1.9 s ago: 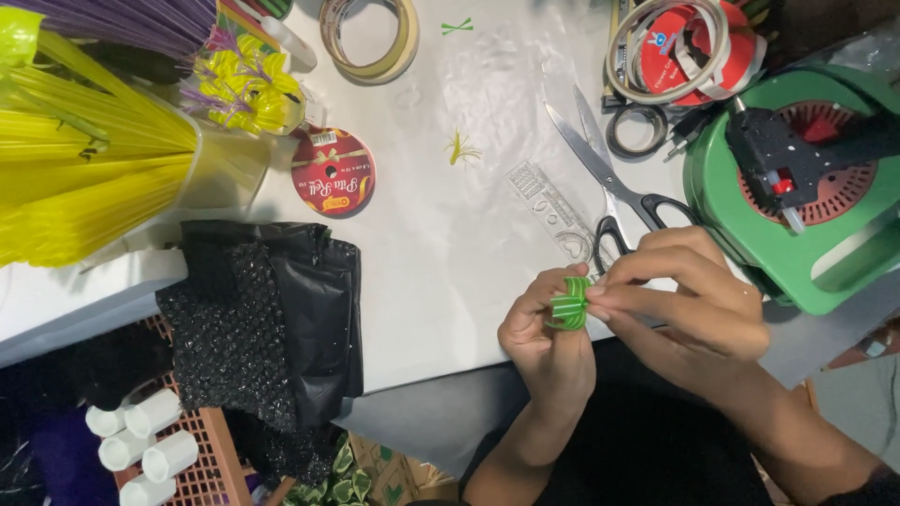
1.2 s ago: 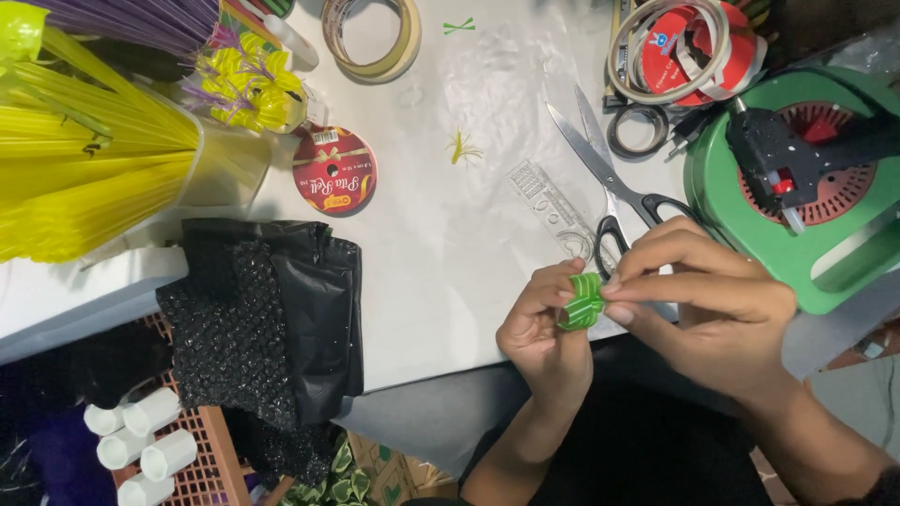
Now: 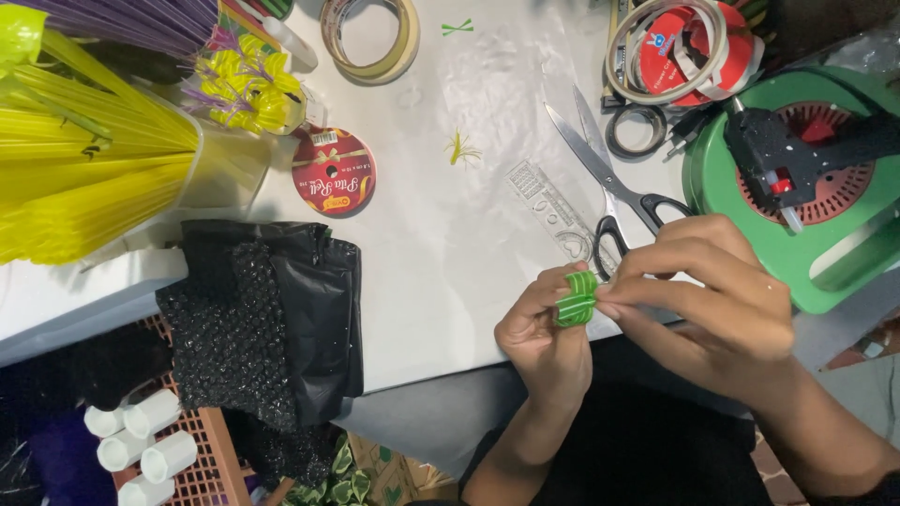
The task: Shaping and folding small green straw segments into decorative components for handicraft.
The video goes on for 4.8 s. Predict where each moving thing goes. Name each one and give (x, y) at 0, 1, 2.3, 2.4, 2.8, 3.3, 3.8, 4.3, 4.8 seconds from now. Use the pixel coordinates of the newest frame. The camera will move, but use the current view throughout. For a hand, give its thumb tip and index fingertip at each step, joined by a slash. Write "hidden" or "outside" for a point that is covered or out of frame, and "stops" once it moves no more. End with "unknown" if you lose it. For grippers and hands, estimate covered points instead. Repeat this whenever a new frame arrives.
folded green straw bow: (577, 299) (571, 295) (577, 291) (577, 290) (576, 291) (572, 292) (581, 296) (582, 297) (567, 281)
green striped straw leaf: hidden hidden (591, 263) (589, 262) (588, 261) (584, 260) (586, 266) (587, 265) (577, 251)
left hand: (585, 300)/(569, 296) (586, 305)/(574, 285) (574, 292)/(578, 274) (574, 288)/(579, 273) (575, 290)/(578, 273) (577, 290)/(577, 273) (579, 296)/(582, 278) (582, 294)/(584, 280) (562, 283)/(566, 265)
right hand: (599, 303)/(609, 292) (598, 302)/(601, 288) (596, 282)/(579, 246) (593, 279)/(576, 244) (589, 283)/(578, 245) (585, 280)/(573, 242) (593, 282)/(577, 246) (592, 286)/(580, 246) (604, 238)/(577, 220)

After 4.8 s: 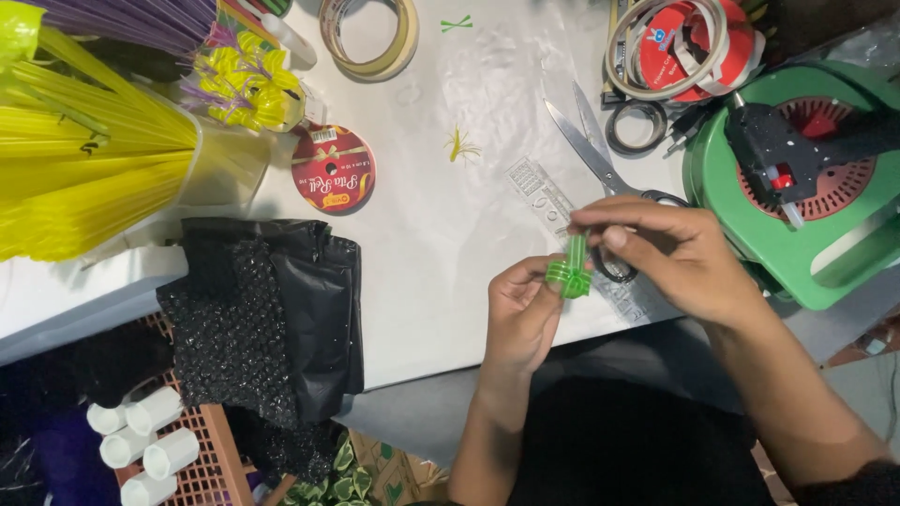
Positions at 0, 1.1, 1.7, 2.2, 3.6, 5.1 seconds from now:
folded green straw bow: (567, 280) (544, 287) (525, 283) (522, 265) (557, 303) (517, 284)
green striped straw leaf: (577, 250) (522, 298) (495, 282) (497, 256) (571, 277) (580, 275)
left hand: (562, 282)/(566, 263) (555, 300)/(533, 293) (546, 292)/(522, 287) (529, 271)/(520, 276) (560, 300)/(564, 292) (517, 290)/(517, 271)
right hand: (604, 237)/(577, 219) (544, 302)/(558, 267) (551, 307)/(561, 276) (550, 276)/(550, 261) (579, 294)/(549, 241) (572, 293)/(572, 265)

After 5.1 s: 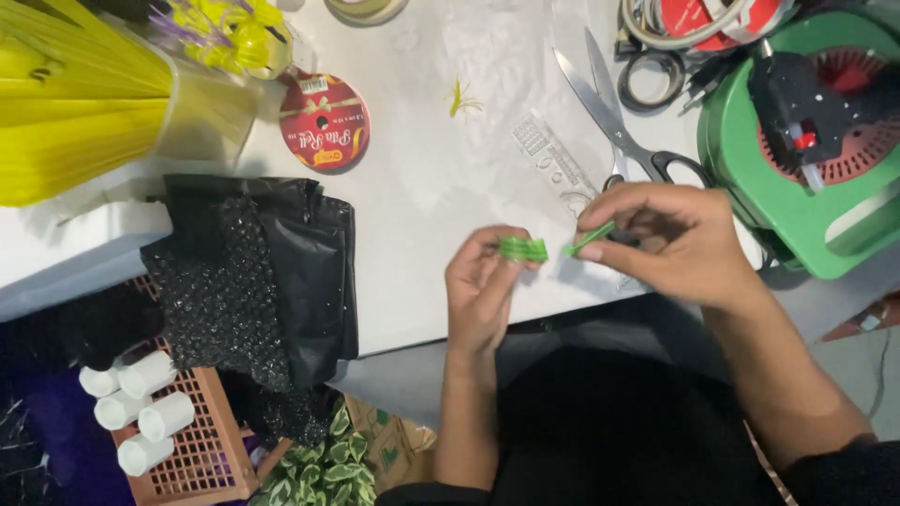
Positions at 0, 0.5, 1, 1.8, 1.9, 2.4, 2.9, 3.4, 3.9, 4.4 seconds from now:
folded green straw bow: (522, 249) (525, 215) (548, 227) (558, 236) (559, 235) (562, 233) (563, 237) (562, 236) (561, 224) (467, 207)
green striped straw leaf: (591, 238) (561, 214) (558, 217) hidden hidden hidden hidden (595, 218) (588, 209) (554, 188)
left hand: (522, 255)/(522, 235) (519, 223)/(521, 213) (533, 231)/(539, 223) (554, 242)/(557, 242) (553, 239)/(558, 238) (559, 240)/(562, 231) (554, 242)/(560, 237) (560, 245)/(563, 230) (552, 234)/(563, 224) (469, 209)/(462, 201)
right hand: (581, 257)/(583, 227) (570, 214)/(569, 204) (561, 234)/(563, 222) (601, 227)/(606, 231) (600, 227)/(603, 227) (579, 261)/(583, 225) (586, 244)/(588, 222) (594, 226)/(596, 183) (585, 218)/(583, 217) (569, 180)/(559, 198)

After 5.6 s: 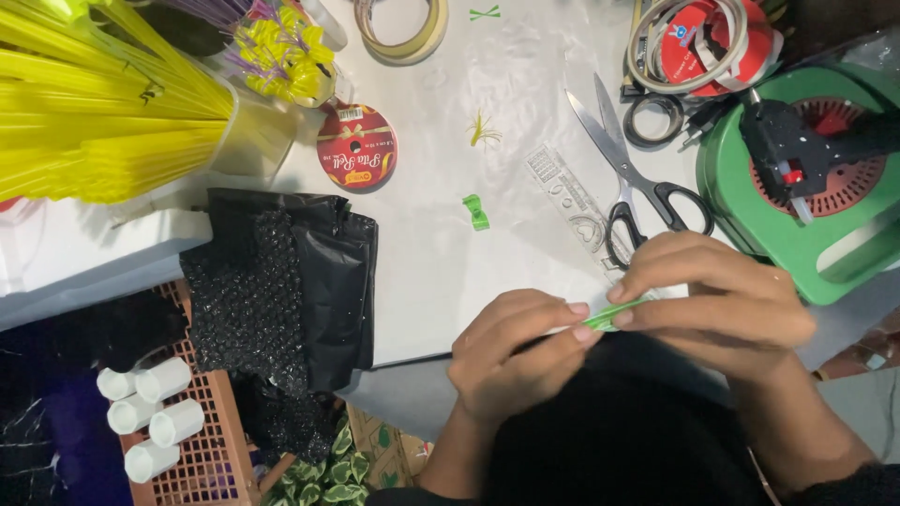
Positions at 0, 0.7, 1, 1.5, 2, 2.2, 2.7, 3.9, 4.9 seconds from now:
green striped straw leaf: (610, 313) (611, 311) (589, 296) (565, 278) (557, 296) (551, 278) (568, 299) (580, 291) (589, 286)
clear plastic ruler: (588, 228) (588, 228) (588, 228) (588, 228) (588, 228) (588, 228) (596, 244) (578, 268) (567, 271)
left hand: (594, 321)/(588, 331) (591, 338)/(548, 358) (575, 306)/(526, 333) (553, 294)/(519, 319) (548, 295)/(553, 287) (533, 285)/(528, 269) (551, 304)/(533, 302) (577, 296)/(539, 303) (566, 299)/(510, 313)
right hand: (632, 328)/(620, 309) (608, 322)/(590, 288) (601, 275)/(589, 284) (582, 264)/(572, 267) (574, 280)/(559, 283) (578, 222)/(566, 199) (584, 198)/(582, 178) (594, 269)/(577, 289) (564, 283)/(581, 298)

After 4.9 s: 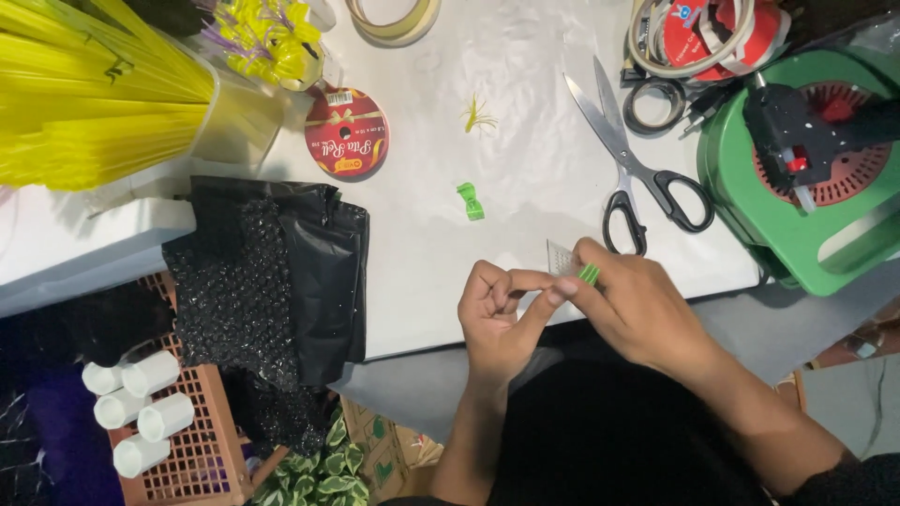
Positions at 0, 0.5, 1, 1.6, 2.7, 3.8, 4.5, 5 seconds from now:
green striped straw leaf: (588, 275) (577, 312) (573, 281) (567, 300) hidden (570, 309) (572, 305) (577, 296)
clear plastic ruler: (565, 260) (652, 331) (557, 272) (575, 263) (554, 292) (559, 284) (570, 276) (569, 267)
left hand: (564, 289)/(506, 303) (558, 308)/(503, 309) (559, 297)/(497, 308) (553, 306)/(489, 310) (572, 312)/(507, 313) (558, 311)/(495, 312) (564, 309)/(501, 310) (561, 300)/(499, 306)
right hand: (562, 272)/(579, 287) (664, 228)/(637, 306) (556, 286)/(583, 294) (579, 305)/(587, 280) (569, 291)/(575, 336) (554, 324)/(581, 312) (565, 318)/(582, 305) (561, 309)/(585, 289)

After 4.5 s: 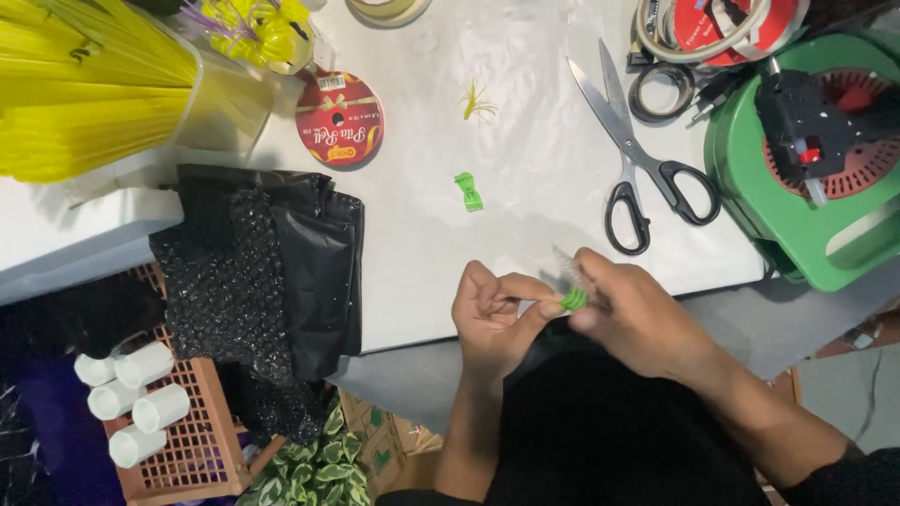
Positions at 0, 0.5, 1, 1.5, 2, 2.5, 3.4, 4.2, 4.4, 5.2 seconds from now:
green striped straw leaf: (572, 299) (578, 290) (545, 251) (556, 138) (542, 139) (554, 134) (544, 123) (512, 99) (542, 130) (561, 160)
clear plastic ruler: (571, 268) (569, 261) (663, 293) (565, 124) (546, 126) (549, 127) (548, 122) (557, 153) (553, 127) (553, 127)
left hand: (564, 304)/(499, 304) (561, 294)/(497, 300) (522, 260)/(473, 264) (541, 143)/(480, 137) (514, 138)/(464, 140) (513, 132)/(466, 147) (512, 132)/(460, 139) (495, 125)/(462, 120) (513, 141)/(504, 113) (432, 154)/(428, 140)
right hand: (564, 312)/(582, 298) (561, 304)/(585, 282) (705, 147)/(667, 228) (561, 144)/(572, 179) (547, 158)/(546, 174) (553, 135)/(546, 187) (552, 135)/(549, 170) (563, 147)/(571, 76) (535, 166)/(544, 117) (528, 174)/(542, 166)

